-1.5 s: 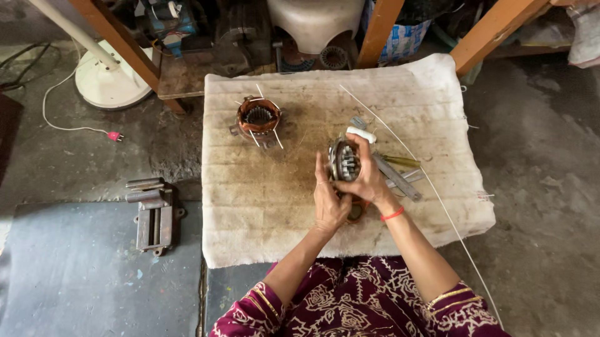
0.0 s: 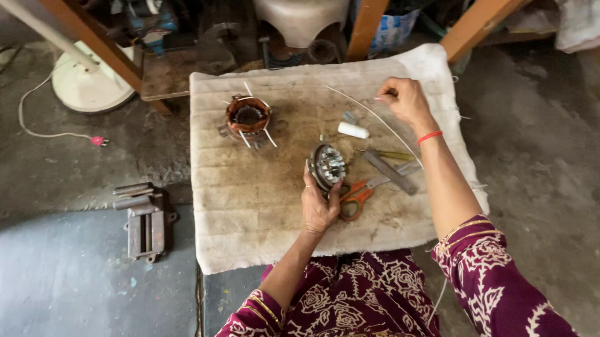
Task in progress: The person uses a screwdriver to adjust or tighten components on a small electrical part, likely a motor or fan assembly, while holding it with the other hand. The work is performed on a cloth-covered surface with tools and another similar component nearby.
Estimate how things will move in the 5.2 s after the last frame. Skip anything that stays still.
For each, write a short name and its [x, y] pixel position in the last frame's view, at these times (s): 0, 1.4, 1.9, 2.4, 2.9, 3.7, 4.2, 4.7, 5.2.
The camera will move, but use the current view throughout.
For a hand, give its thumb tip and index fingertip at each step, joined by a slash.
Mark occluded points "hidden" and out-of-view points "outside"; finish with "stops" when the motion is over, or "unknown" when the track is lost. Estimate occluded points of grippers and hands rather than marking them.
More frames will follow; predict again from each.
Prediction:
left hand: [336, 184]/[306, 161] [337, 184]/[304, 156] [331, 175]/[308, 149] [325, 158]/[322, 145] [327, 165]/[319, 159] [328, 165]/[318, 149] [333, 169]/[325, 151] [333, 166]/[324, 145] [331, 162]/[326, 144]
right hand: [378, 101]/[381, 97] [338, 111]/[341, 106] [392, 132]/[394, 128] [352, 164]/[360, 148] [350, 162]/[359, 152] [331, 154]/[339, 131] [344, 157]/[355, 135] [350, 149]/[353, 133] [347, 151]/[351, 131]

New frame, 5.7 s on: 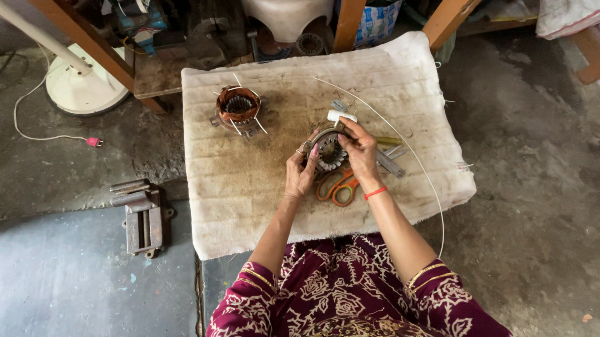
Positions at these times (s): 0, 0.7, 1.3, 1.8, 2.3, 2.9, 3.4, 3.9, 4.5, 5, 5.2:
grey metal stator with white slot liners: [328, 150] [328, 149] [327, 149] [327, 149] [325, 133] [322, 133] stops
left hand: [318, 148]/[316, 131] [316, 147]/[314, 131] [315, 146]/[314, 131] [313, 147]/[312, 133] [306, 119]/[317, 111] [301, 134]/[301, 126] [300, 137]/[294, 128] [298, 136]/[293, 129] stops
right hand: [338, 138]/[341, 117] [341, 138]/[341, 133] [339, 141]/[339, 130] [338, 153]/[338, 132] [331, 139]/[341, 118] [324, 144]/[340, 120] [316, 151]/[339, 114] [310, 154]/[338, 125] [304, 146]/[336, 130] [302, 140]/[335, 128] [302, 145]/[335, 126]

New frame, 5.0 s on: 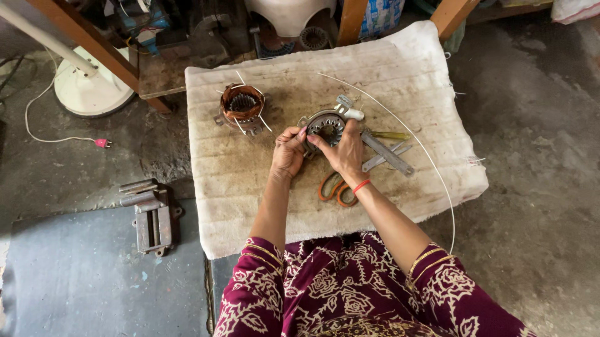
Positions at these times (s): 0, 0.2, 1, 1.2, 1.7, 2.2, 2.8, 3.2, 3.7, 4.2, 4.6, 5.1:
grey metal stator with white slot liners: [325, 129] [325, 130] [325, 130] [324, 131] [324, 134] [323, 132] [324, 134] [324, 133] [325, 134] [326, 136] [328, 138] [329, 141]
yellow-handled screwdriver: [385, 135] [385, 135] [385, 135] [385, 135] [385, 135] [382, 134] [365, 162] [364, 157] [355, 161] [346, 155] stops
left hand: [304, 130]/[302, 128] [304, 130]/[301, 127] [303, 129]/[301, 126] [303, 131]/[300, 126] [304, 132]/[300, 127] [304, 129]/[299, 125] [303, 134]/[298, 134] [303, 134]/[298, 134] [304, 134]/[298, 134] [308, 137]/[300, 136] [339, 119]/[329, 110] [353, 126]/[353, 117]
right hand: [309, 138]/[343, 124] [308, 142]/[342, 122] [323, 147]/[337, 121] [321, 132]/[346, 106] [318, 127]/[337, 116] [387, 139]/[389, 131] [365, 166]/[370, 161] [362, 159]/[366, 156] [352, 163]/[357, 158] [345, 160]/[349, 157] [349, 159]/[353, 157] [351, 155]/[350, 160]

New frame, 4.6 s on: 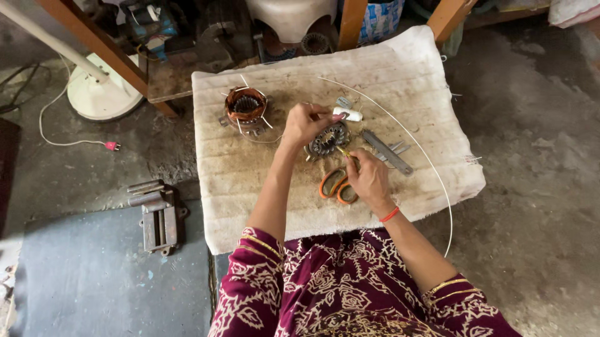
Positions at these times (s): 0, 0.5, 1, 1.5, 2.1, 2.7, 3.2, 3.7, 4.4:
yellow-handled screwdriver: [348, 155] [349, 157] [344, 153] [343, 153] [357, 158] [364, 154] [366, 157] [364, 163] [358, 162]
left hand: [338, 120]/[328, 111] [352, 126]/[352, 117] [347, 120]/[345, 117] [348, 120]/[346, 117] [347, 119]/[344, 116] [344, 120]/[342, 117] [345, 120]/[341, 117] [346, 121]/[337, 124] [347, 122]/[335, 125]
right hand: [347, 157]/[351, 155] [350, 154]/[349, 159] [345, 160]/[351, 161] [344, 156]/[350, 157] [359, 155]/[361, 155] [361, 153]/[366, 151] [366, 155]/[366, 162] [358, 161]/[360, 166] [354, 162]/[359, 165]

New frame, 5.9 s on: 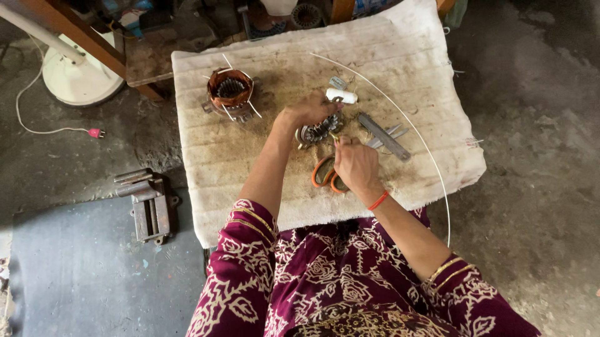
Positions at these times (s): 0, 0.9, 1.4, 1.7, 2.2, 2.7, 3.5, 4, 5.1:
yellow-handled screwdriver: [337, 139] [346, 148] [354, 148] [352, 150] [352, 155] [352, 148] [339, 140] [339, 140] [362, 146]
right hand: [338, 142]/[344, 145] [346, 146]/[344, 161] [353, 149]/[350, 152] [347, 150]/[347, 152] [349, 156]/[352, 156] [347, 151]/[349, 150] [337, 144]/[343, 144] [338, 143]/[346, 148] [359, 148]/[361, 151]

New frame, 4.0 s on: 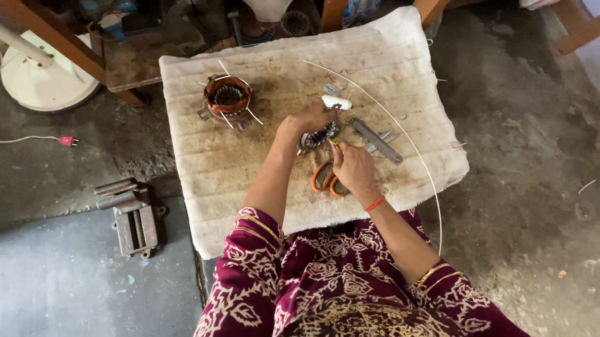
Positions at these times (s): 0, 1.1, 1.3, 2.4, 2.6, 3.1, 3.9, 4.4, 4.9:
yellow-handled screwdriver: [336, 146] [359, 152] [355, 150] [342, 141] [340, 141] [336, 140] [340, 144] [339, 140] hidden
left hand: [340, 113]/[324, 107] [338, 114]/[331, 113] [335, 115]/[327, 113] [337, 114]/[329, 112] [336, 115]/[328, 114] [339, 114]/[330, 111] [337, 123]/[321, 105] [320, 120]/[314, 109] [320, 120]/[312, 108]
right hand: [335, 149]/[342, 154] [356, 154]/[358, 156] [353, 151]/[355, 152] [341, 145]/[346, 142] [340, 144]/[345, 142] [337, 143]/[344, 147] [339, 148]/[344, 151] [336, 147]/[342, 144] [329, 135]/[345, 135]

